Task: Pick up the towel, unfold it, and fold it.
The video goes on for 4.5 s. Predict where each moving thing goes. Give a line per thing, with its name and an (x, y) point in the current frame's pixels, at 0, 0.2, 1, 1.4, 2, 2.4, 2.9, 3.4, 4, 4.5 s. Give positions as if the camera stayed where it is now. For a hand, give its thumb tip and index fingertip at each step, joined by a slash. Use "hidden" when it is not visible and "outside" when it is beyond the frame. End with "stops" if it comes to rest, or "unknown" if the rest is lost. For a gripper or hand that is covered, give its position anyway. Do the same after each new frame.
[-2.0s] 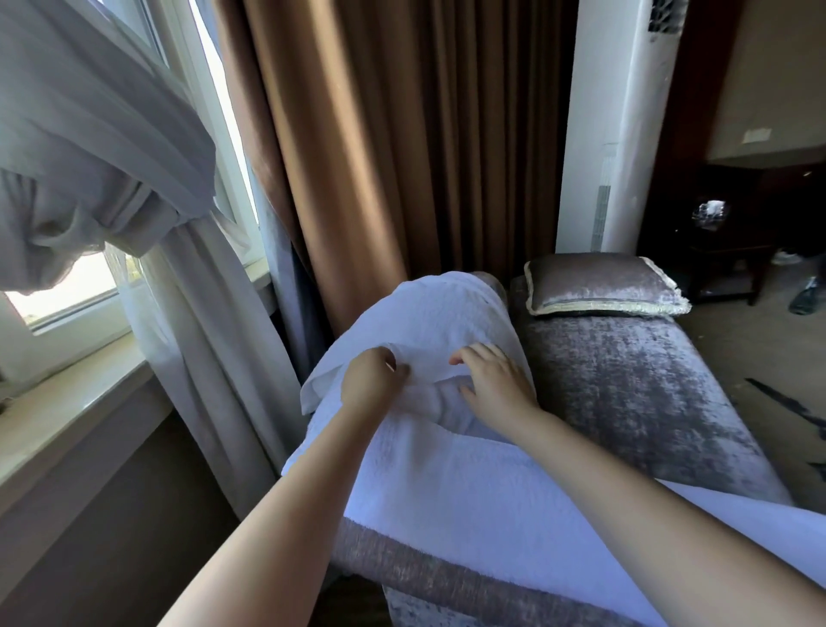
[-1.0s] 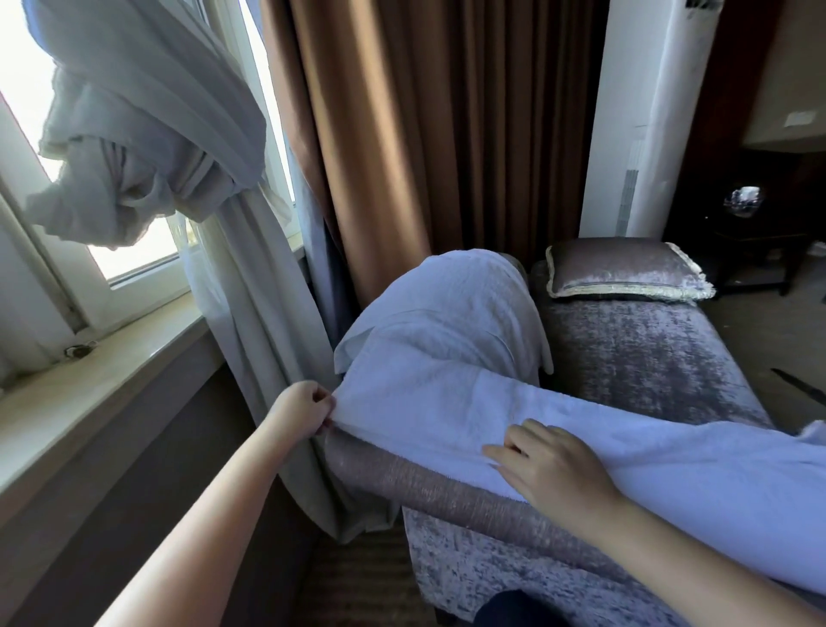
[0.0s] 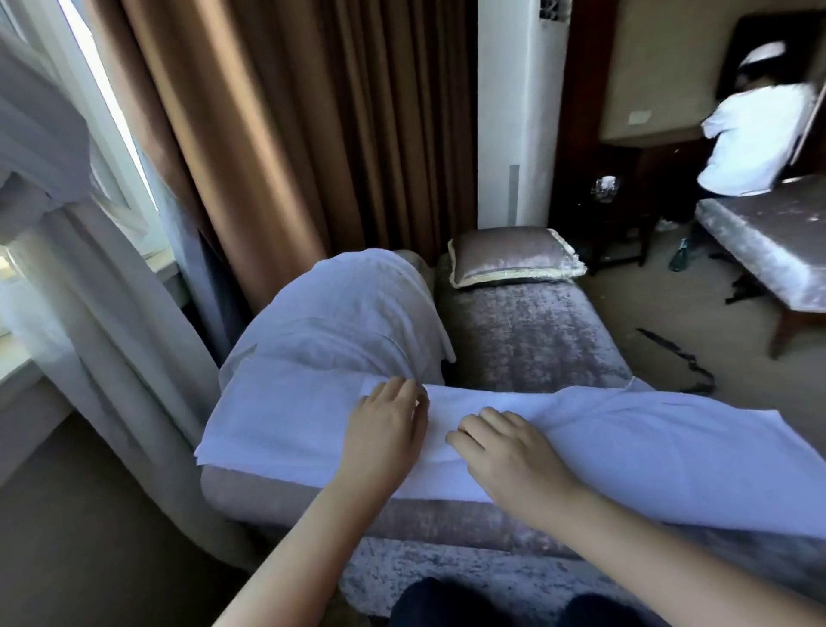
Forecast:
white towel with red flower: (484, 442) (495, 444) (494, 445) (488, 448) (501, 452) (486, 445) (496, 451) (507, 449) (497, 452) (492, 449)
left hand: (417, 403)/(413, 412) (428, 422)/(424, 431) (435, 426)/(430, 430) (458, 468)/(439, 451) (473, 446)/(457, 450) (639, 424)/(625, 420) (643, 433)/(631, 422) (435, 412)/(413, 407) (467, 421)/(446, 407) (681, 456)/(651, 424)
right hand: (491, 446)/(467, 452) (562, 427)/(540, 416) (755, 355)/(737, 350) outside outside (821, 413)/(803, 405) (784, 415)/(820, 441) (623, 427)/(626, 410) (549, 447)/(545, 429) (819, 484)/(814, 491)

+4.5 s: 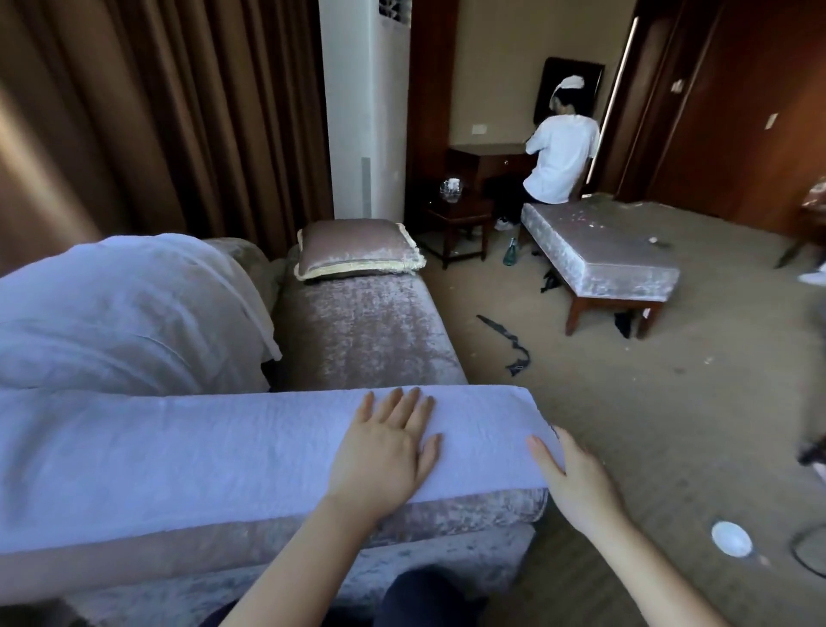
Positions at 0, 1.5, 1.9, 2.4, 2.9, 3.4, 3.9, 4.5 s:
white towel with red flower: (258, 455) (292, 453) (252, 461) (209, 445) (195, 452) (194, 455) (176, 460) (160, 455)
left hand: (430, 433)/(417, 406) (390, 286)/(367, 297) (360, 283)/(348, 296) (209, 405)/(217, 409) (214, 407)/(197, 400) (210, 419)/(187, 375) (294, 421)/(282, 419) (256, 420)/(238, 403)
right hand: (529, 439)/(534, 445) (384, 427)/(413, 427) (377, 435)/(401, 414) (403, 481)/(376, 418) (327, 492)/(355, 426) (323, 386)/(327, 371) (346, 372)/(348, 355) (358, 352)/(389, 372)

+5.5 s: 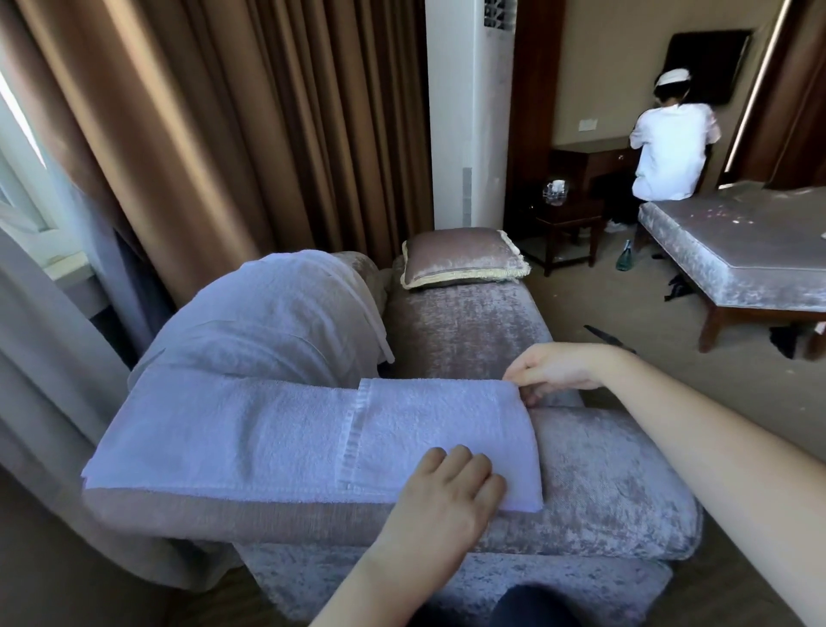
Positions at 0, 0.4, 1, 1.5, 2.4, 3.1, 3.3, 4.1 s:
white towel with red flower: (329, 437) (329, 438) (325, 440) (340, 438) (342, 438) (353, 436) (338, 441) (447, 420)
left hand: (455, 516)/(480, 500) (465, 495)/(480, 504) (439, 404)/(443, 402) (390, 362)/(384, 378) (338, 424)/(338, 399) (136, 434)/(107, 452) (132, 397)/(117, 412) (419, 349)/(420, 356)
right hand: (504, 385)/(501, 403) (499, 384)/(494, 396) (490, 364)/(518, 382) (493, 373)/(500, 390) (439, 420)/(450, 376) (348, 414)/(364, 394) (343, 407)/(354, 381) (564, 375)/(527, 379)

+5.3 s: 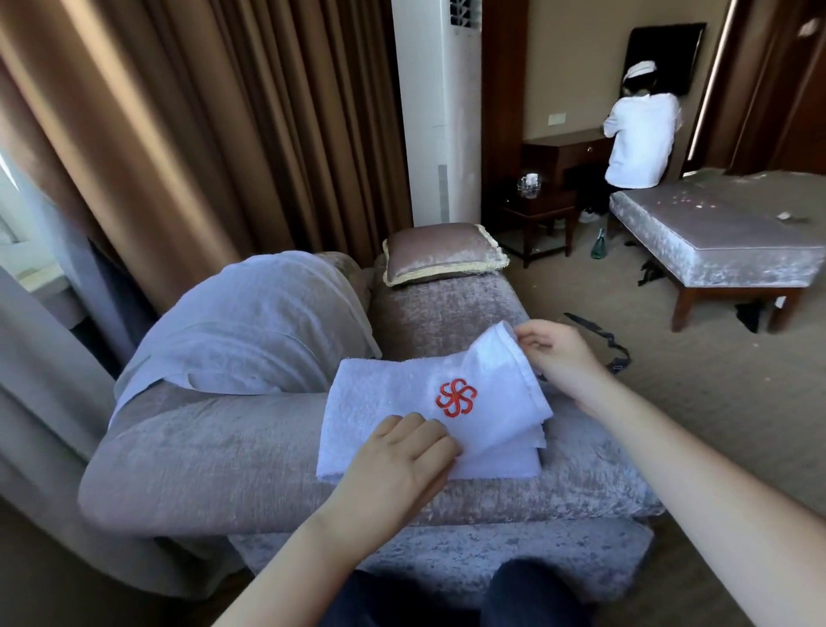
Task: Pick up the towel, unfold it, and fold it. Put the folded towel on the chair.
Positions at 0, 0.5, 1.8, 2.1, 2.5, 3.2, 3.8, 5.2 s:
white towel with red flower: (432, 407) (435, 418) (435, 419) (430, 418) (439, 439) (698, 571) hidden hidden
left hand: (448, 458)/(450, 455) (357, 343)/(365, 349) (368, 396)/(362, 369) (338, 400)/(330, 417) (344, 438)/(339, 442) (559, 522)/(557, 503) outside unknown
right hand: (510, 345)/(506, 343) (507, 343)/(515, 376) (498, 380)/(498, 356) (519, 404)/(523, 426) (524, 432)/(519, 442) outside unknown

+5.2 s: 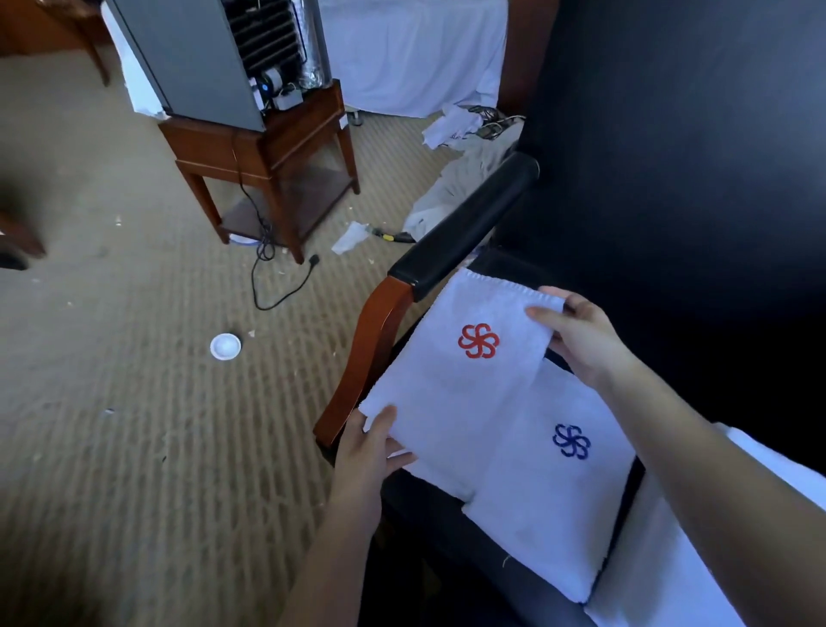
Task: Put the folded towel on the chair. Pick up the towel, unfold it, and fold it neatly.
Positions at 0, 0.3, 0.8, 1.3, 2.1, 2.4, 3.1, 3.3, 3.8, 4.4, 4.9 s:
left hand: (393, 406)/(393, 394) (392, 413)/(392, 425) (477, 426)/(450, 373) (479, 438)/(453, 374) outside outside unknown
right hand: (529, 311)/(535, 296) (513, 326)/(522, 319) (463, 335)/(464, 303) (468, 341)/(471, 307) outside/(475, 599) outside unknown

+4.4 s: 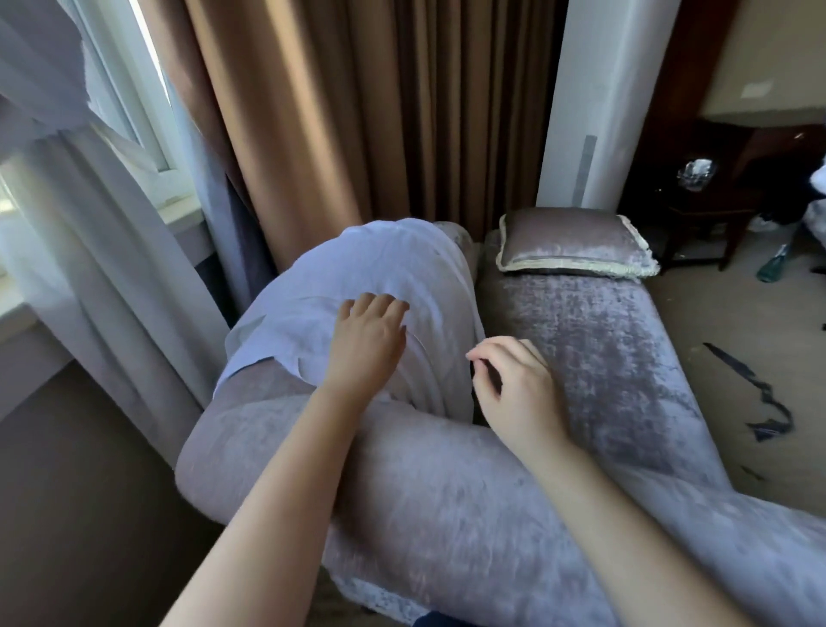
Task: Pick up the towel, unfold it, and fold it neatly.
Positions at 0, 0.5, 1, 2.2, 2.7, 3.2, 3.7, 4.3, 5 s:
white towel with purple flower: (374, 297) (374, 297) (369, 291) (510, 322) (533, 287) (626, 296) (702, 302) (598, 518) (522, 458)
left hand: (391, 337)/(395, 318) (373, 331)/(381, 312) (373, 332)/(374, 304) (214, 223)/(222, 234) (88, 73)/(100, 74) outside outside outside (328, 250)/(325, 254)
right hand: (485, 360)/(473, 359) (421, 325)/(425, 323) (418, 310)/(423, 315) (768, 254)/(745, 262) outside unknown

